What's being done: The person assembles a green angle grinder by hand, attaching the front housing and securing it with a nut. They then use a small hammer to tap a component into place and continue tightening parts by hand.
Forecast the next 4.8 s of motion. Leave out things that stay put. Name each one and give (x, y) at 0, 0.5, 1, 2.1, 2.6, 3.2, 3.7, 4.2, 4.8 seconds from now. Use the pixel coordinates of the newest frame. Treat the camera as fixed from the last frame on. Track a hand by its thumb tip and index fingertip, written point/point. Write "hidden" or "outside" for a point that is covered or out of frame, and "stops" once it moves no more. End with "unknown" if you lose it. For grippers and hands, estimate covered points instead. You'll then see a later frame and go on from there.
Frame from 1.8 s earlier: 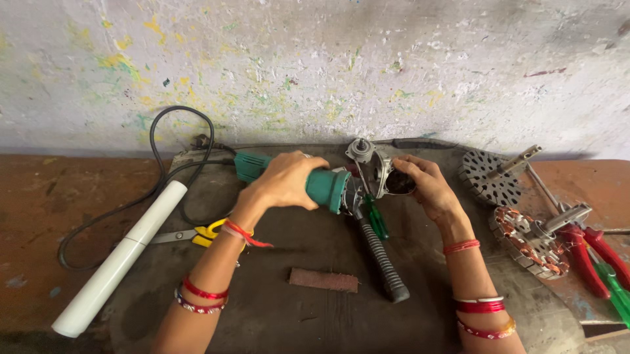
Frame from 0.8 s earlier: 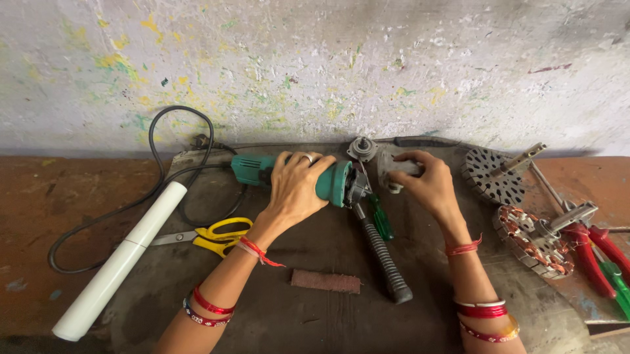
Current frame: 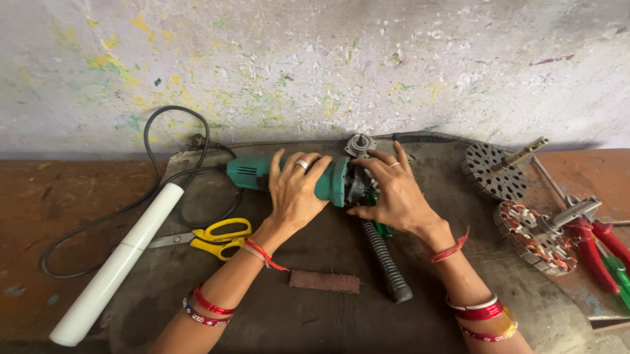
black plastic ring cover: (357, 184) (364, 173) (354, 177) (357, 181) (349, 177) (349, 177) (369, 165) (365, 170) (352, 176)
left hand: (330, 192)/(328, 157) (331, 186)/(325, 152) (330, 188)/(327, 154) (356, 205)/(347, 159) (346, 194)/(336, 153) (345, 196)/(337, 154) (344, 182)/(324, 147) (346, 186)/(331, 152) (349, 193)/(337, 156)
right hand: (353, 214)/(355, 161) (357, 202)/(369, 149) (348, 206)/(354, 154) (351, 207)/(354, 164) (345, 203)/(354, 154) (342, 205)/(352, 153) (362, 186)/(379, 142) (361, 186)/(366, 149) (349, 201)/(359, 156)

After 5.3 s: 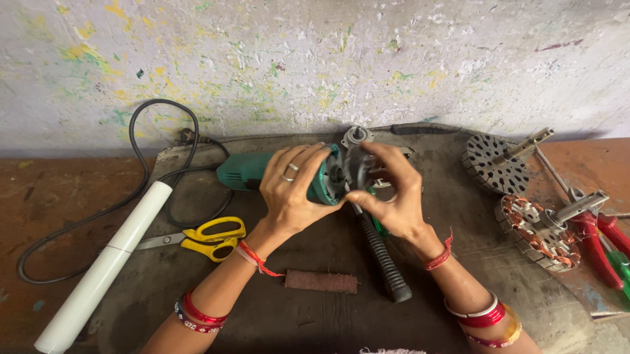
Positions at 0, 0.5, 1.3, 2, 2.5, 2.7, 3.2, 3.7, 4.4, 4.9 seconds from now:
green angle grinder body: (280, 173) (280, 164) (290, 166) (289, 184) (294, 167) (290, 169) (274, 164) stops
black plastic ring cover: (360, 170) (360, 168) (340, 131) (335, 154) (355, 144) (361, 129) (337, 152) (321, 173) (323, 183) (324, 173)
left hand: (344, 187)/(326, 151) (329, 172)/(283, 133) (339, 189)/(287, 135) (315, 179)/(279, 159) (320, 159)/(292, 140) (320, 169)/(292, 145) (306, 163)/(285, 139) (300, 168)/(285, 141) (299, 174)/(285, 141) (303, 174)/(290, 144)
right hand: (345, 198)/(363, 142) (357, 183)/(361, 145) (373, 130)/(342, 118) (352, 171)/(336, 132) (366, 140)/(365, 117) (367, 131)/(363, 104) (318, 187)/(346, 119) (301, 203)/(332, 145) (304, 208)/(325, 151) (303, 205)/(341, 139)

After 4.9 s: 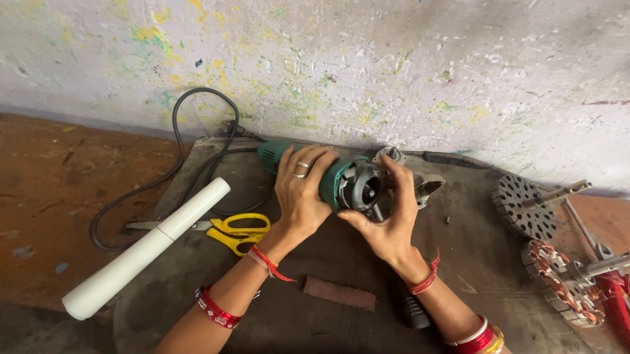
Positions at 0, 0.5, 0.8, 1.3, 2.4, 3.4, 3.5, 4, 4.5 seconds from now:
right hand: (338, 214)/(386, 157) (341, 212)/(395, 158) (338, 213)/(377, 166) (341, 216)/(389, 160) (344, 206)/(389, 165) (340, 212)/(371, 177) (343, 214)/(372, 177) (343, 213)/(371, 179) (341, 220)/(382, 173)

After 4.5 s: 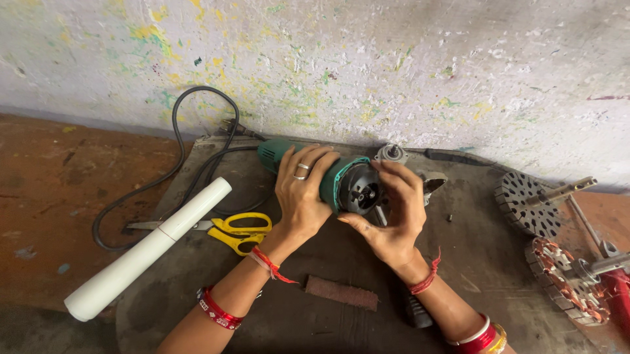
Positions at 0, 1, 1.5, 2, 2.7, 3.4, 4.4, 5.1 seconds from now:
green angle grinder body: (310, 170) (317, 160) (328, 152) (320, 159) stops
black plastic ring cover: (360, 189) (368, 167) (383, 157) (368, 166) (365, 164) (365, 164) (371, 168) (374, 171)
left hand: (334, 185)/(334, 154) (346, 167)/(337, 135) (357, 161)/(351, 129) (350, 158)/(338, 137) (355, 160)/(338, 137) (354, 162)/(338, 136) (357, 168)/(345, 139) (354, 169)/(347, 141)
right hand: (341, 220)/(382, 172) (350, 197)/(387, 152) (363, 182)/(400, 141) (361, 193)/(389, 148) (356, 195)/(387, 149) (365, 187)/(389, 149) (362, 198)/(390, 144) (356, 195)/(381, 153)

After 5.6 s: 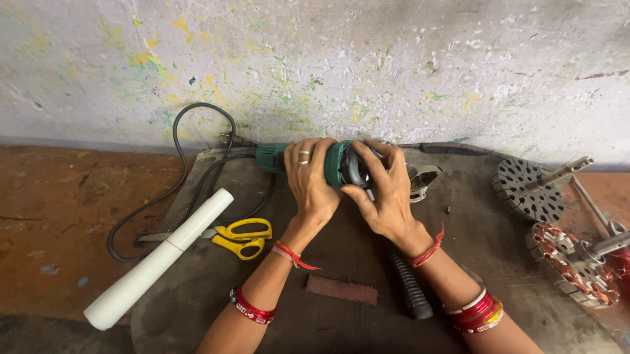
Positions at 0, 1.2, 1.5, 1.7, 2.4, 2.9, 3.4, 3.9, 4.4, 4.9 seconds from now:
left hand: (340, 166)/(333, 141) (343, 166)/(334, 138) (346, 166)/(335, 139) (344, 165)/(335, 138) (343, 161)/(332, 137) (340, 168)/(332, 137) (343, 169)/(334, 137) (349, 174)/(336, 141) (350, 179)/(337, 141) (346, 170)/(336, 139)
right hand: (341, 188)/(359, 142) (350, 190)/(346, 147) (357, 189)/(349, 148) (350, 187)/(347, 148) (349, 187)/(347, 148) (348, 192)/(361, 142) (351, 195)/(367, 138) (344, 192)/(378, 145) (341, 191)/(369, 141) (351, 186)/(371, 137)

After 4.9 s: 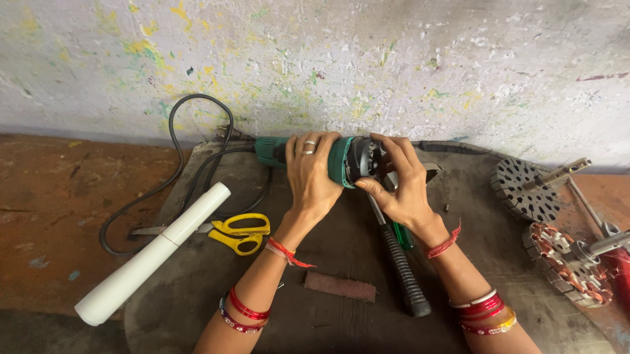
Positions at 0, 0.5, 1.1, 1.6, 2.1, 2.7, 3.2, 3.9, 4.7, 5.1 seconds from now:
black plastic ring cover: (363, 160) (364, 160) (365, 163) (380, 159) (366, 160) (366, 163) (377, 164) (368, 185) (376, 161) (361, 161)
right hand: (352, 183)/(373, 133) (357, 182)/(373, 136) (357, 180)/(372, 138) (375, 182)/(389, 135) (355, 179)/(374, 136) (358, 183)/(373, 140) (373, 180)/(381, 139) (363, 201)/(358, 155) (367, 180)/(382, 139) (351, 184)/(368, 140)

